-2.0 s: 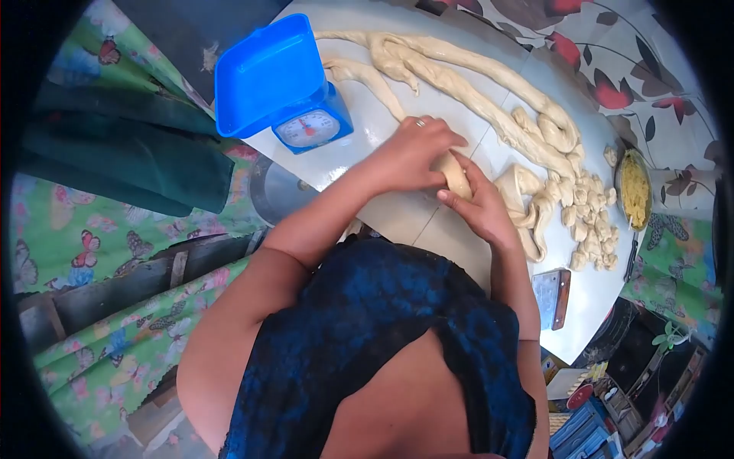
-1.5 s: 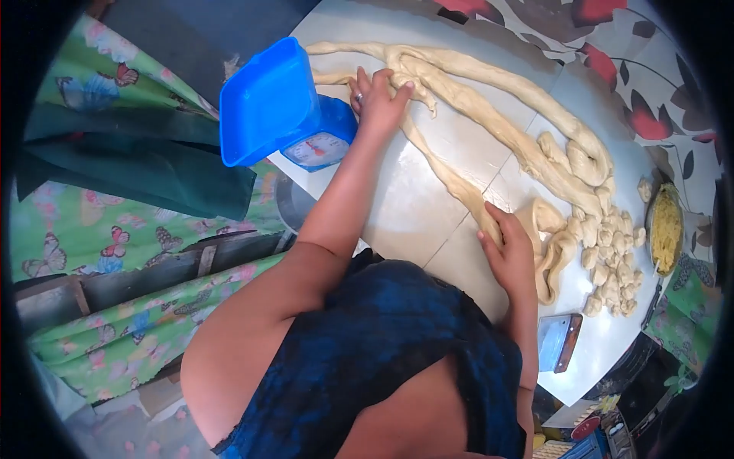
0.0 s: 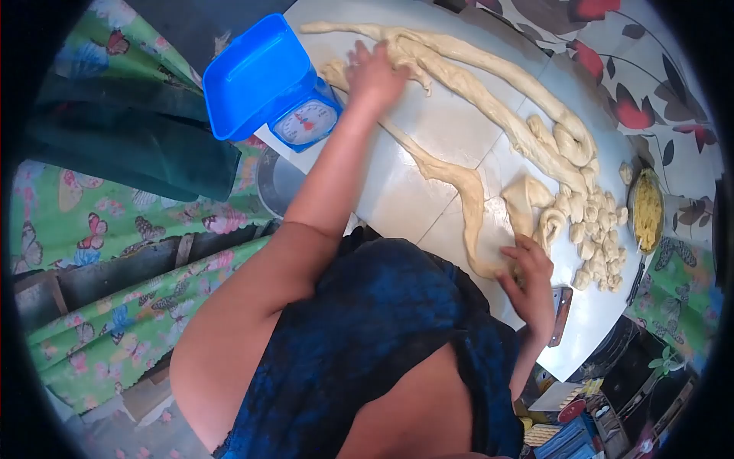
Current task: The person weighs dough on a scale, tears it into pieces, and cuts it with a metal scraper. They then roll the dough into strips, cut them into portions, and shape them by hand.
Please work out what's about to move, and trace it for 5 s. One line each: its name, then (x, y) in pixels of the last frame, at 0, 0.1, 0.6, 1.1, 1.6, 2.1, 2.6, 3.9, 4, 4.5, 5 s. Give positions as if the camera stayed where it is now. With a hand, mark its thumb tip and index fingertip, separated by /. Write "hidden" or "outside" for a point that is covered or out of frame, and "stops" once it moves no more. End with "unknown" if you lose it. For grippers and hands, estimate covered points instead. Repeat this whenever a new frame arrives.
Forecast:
long dough strip: (470, 207) (471, 211) (482, 263) (495, 284) (491, 273) (532, 338) (586, 375) (554, 307) stops
left hand: (411, 67)/(383, 42) (389, 64)/(363, 45) (444, 193)/(440, 169) (463, 229)/(478, 201) (425, 236)/(430, 225) (482, 286)/(521, 263) (578, 332)/(597, 326) (540, 221)/(550, 199) (527, 204)/(534, 188) (516, 158)/(527, 149) (524, 152)/(528, 132)
right hand: (504, 275)/(509, 253) (501, 273)/(509, 247) (538, 239)/(562, 222) (549, 315)/(593, 285) (536, 229)/(546, 203) (611, 435)/(650, 413) (592, 427)/(628, 388) (595, 338)/(615, 334) (596, 342)/(617, 336) (545, 340)/(568, 324) (550, 342)/(568, 335)

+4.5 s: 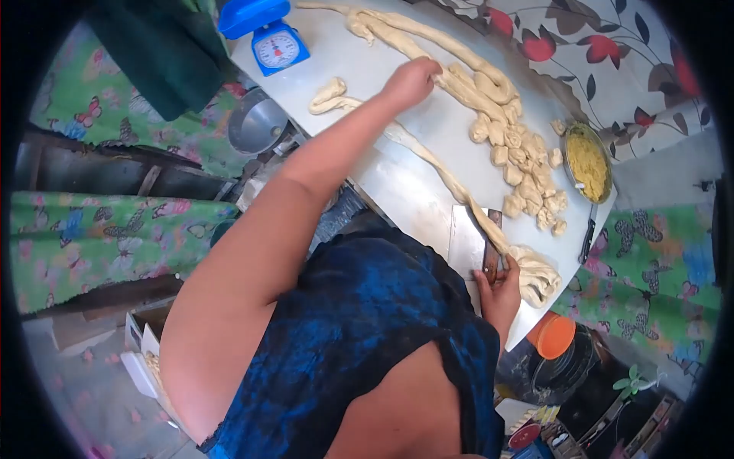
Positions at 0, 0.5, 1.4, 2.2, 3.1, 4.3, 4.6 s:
metal dough scraper with wooden handle: (475, 242) (482, 252) (535, 301) (540, 284) (463, 242) (479, 270) (471, 269)
long dough strip: (450, 181) (450, 181) (450, 181) (450, 181) (411, 151) (455, 184) (452, 167)
small dough lump: (559, 127) (559, 127) (565, 126) (538, 126) stops
left hand: (429, 79)/(439, 74) (445, 89)/(450, 76) (558, 136)/(566, 124) (443, 131)/(448, 107) (336, 57)/(327, 46) (453, 164)/(461, 131) (357, 104)/(355, 82)
right hand: (478, 275)/(505, 261) (486, 285)/(508, 279) (556, 328)/(564, 317) (577, 306)/(581, 291) (498, 252)/(512, 242) (514, 282)/(528, 273) (504, 288)/(517, 276)

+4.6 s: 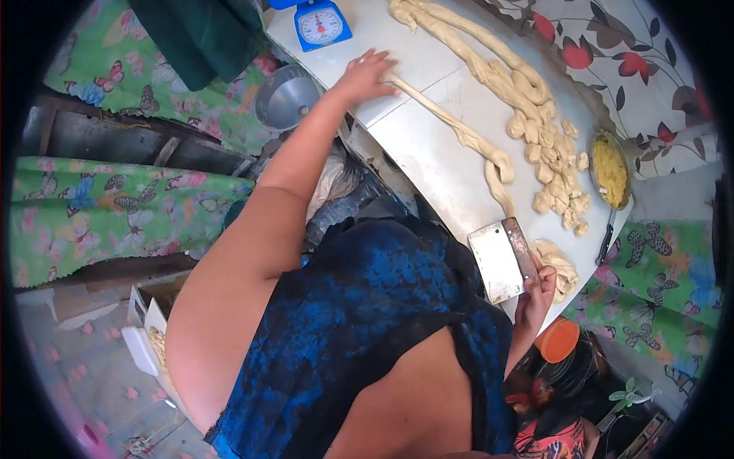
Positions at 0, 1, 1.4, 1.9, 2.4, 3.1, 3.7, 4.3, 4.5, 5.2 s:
metal dough scraper with wooden handle: (503, 259) (416, 43) (380, 53) (445, 57) (443, 70) (442, 84) (500, 92) (531, 121) (546, 153) (465, 87)
long dough strip: (493, 158) (389, 77) (446, 117) (426, 99) (475, 164) (530, 220) (488, 159) (491, 168) (499, 181) (430, 123)
left hand: (399, 87)/(397, 66) (372, 74)/(380, 71) (376, 96)/(381, 89) (384, 80)/(386, 66) (405, 109)/(416, 105) (402, 79)/(402, 67) (441, 141)/(443, 132) (443, 113)/(440, 91) (481, 156)/(487, 140) (409, 143)/(415, 126)
right hand: (531, 281)/(543, 271) (422, 53)/(447, 20) (383, 63)/(386, 33) (455, 66)/(473, 28) (448, 78)/(461, 49) (454, 92)/(461, 55) (510, 105)/(524, 68) (540, 128)/(562, 101) (555, 164)/(582, 143) (476, 104)/(493, 67)

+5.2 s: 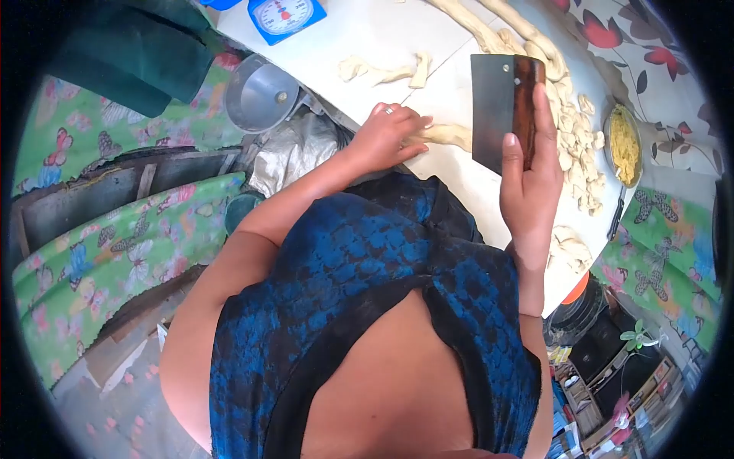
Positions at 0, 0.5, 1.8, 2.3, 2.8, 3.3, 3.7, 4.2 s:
metal dough scraper with wooden handle: (507, 112) (480, 101) (513, 126) (546, 130) (489, 124) (480, 125) (529, 107) (564, 170)
long dough strip: (453, 135) (444, 132) (479, 142) (510, 162) (563, 241) (559, 234) (515, 173) (524, 191)
short dough piece: hidden hidden hidden hidden hidden hidden (445, 101) (431, 98)
left hand: (422, 145)/(427, 123) (427, 148)/(431, 124) (462, 152)/(471, 135) (457, 147)/(461, 134) (456, 149)/(461, 135) (455, 146)/(460, 135) (443, 109)/(446, 97) (493, 175)/(506, 161)
right hand: (520, 136)/(543, 89) (494, 127)/(510, 72) (516, 142)/(537, 100) (552, 145)/(581, 112) (497, 139)/(511, 96) (487, 142)/(496, 95) (539, 116)/(560, 81) (570, 185)/(599, 155)

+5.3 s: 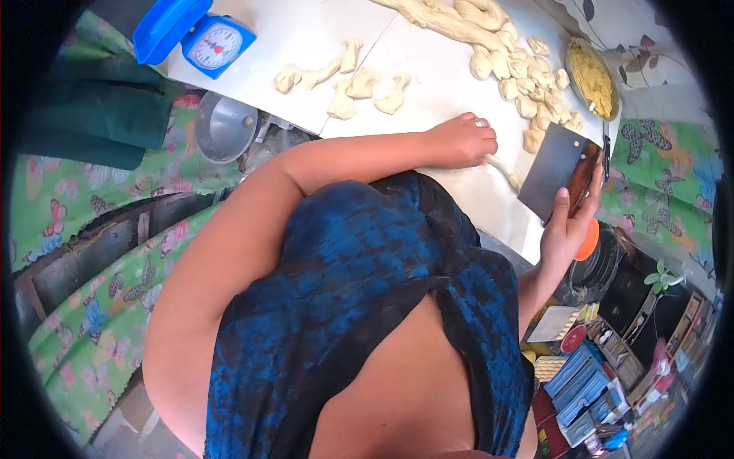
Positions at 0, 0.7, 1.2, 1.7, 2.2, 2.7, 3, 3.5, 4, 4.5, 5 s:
metal dough scraper with wooden handle: (560, 174) (545, 162) (561, 191) (578, 235) (581, 240) (495, 151) (476, 134) (429, 118) (505, 144) (463, 109) (574, 166)
long dough strip: (505, 172) (511, 179) (515, 183) (550, 198) (516, 193) (444, 153) (434, 153) (533, 194) (451, 153) (538, 190) (508, 179)
thin dough piece: hidden (410, 109) (379, 30) stops
left hand: (483, 165)/(494, 152) (413, 116)/(410, 103) (406, 82)/(406, 54) (517, 201)/(529, 183) (436, 153)/(437, 134) (409, 156)/(421, 132) (409, 160)/(420, 144) (406, 155)/(414, 144) (414, 142)/(414, 118) (436, 164)/(441, 158) (473, 174)/(481, 156)
right hand: (567, 190)/(597, 167) (555, 177)/(582, 153) (568, 208)/(596, 195) (581, 253)/(612, 250) (584, 261)/(614, 257) (505, 170)/(536, 130) (481, 160)/(521, 115) (432, 128)/(449, 85) (511, 160)/(545, 125) (468, 129)/(482, 85) (582, 193)/(618, 163)

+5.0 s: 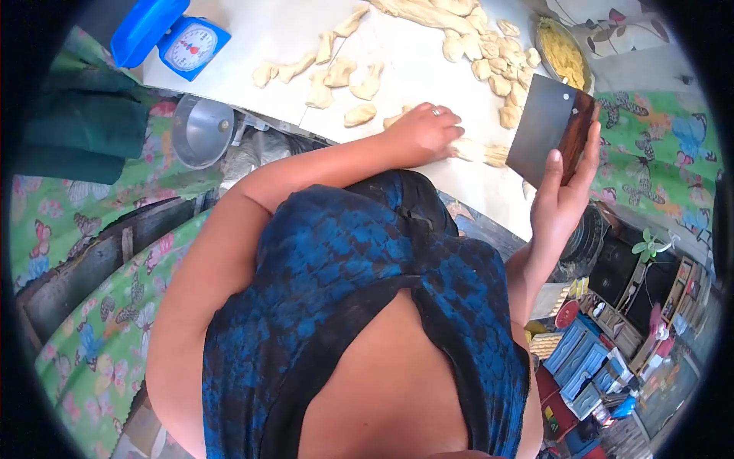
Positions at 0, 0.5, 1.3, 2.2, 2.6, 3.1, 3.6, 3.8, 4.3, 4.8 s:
metal dough scraper with wooden handle: (550, 132) (481, 102) (503, 121) (573, 174) (567, 169) (514, 134) (519, 137) (518, 140) (585, 186) (589, 209)
long dough strip: (487, 154) (541, 171) (547, 175) (533, 169) (517, 167) (557, 180) (561, 177) (561, 177) (543, 180) (562, 189)
short dough piece: hidden hidden hidden hidden hidden hidden (476, 114) (432, 89) stops
left hand: (452, 152)/(458, 134) (442, 152)/(449, 145) (470, 163)/(474, 153) (503, 174)/(514, 155) (485, 176)/(493, 158) (485, 176)/(487, 162) (469, 120)/(461, 107) (442, 85)/(424, 73) (514, 186)/(528, 162) (494, 166)/(508, 158)
right hand: (561, 157)/(594, 125) (487, 113)/(506, 78) (509, 137)/(523, 100) (584, 189)/(605, 172) (573, 187)/(593, 167) (516, 154)/(532, 119) (524, 146)/(540, 115) (527, 150)/(541, 122) (593, 204)/(615, 192) (595, 229)/(616, 220)

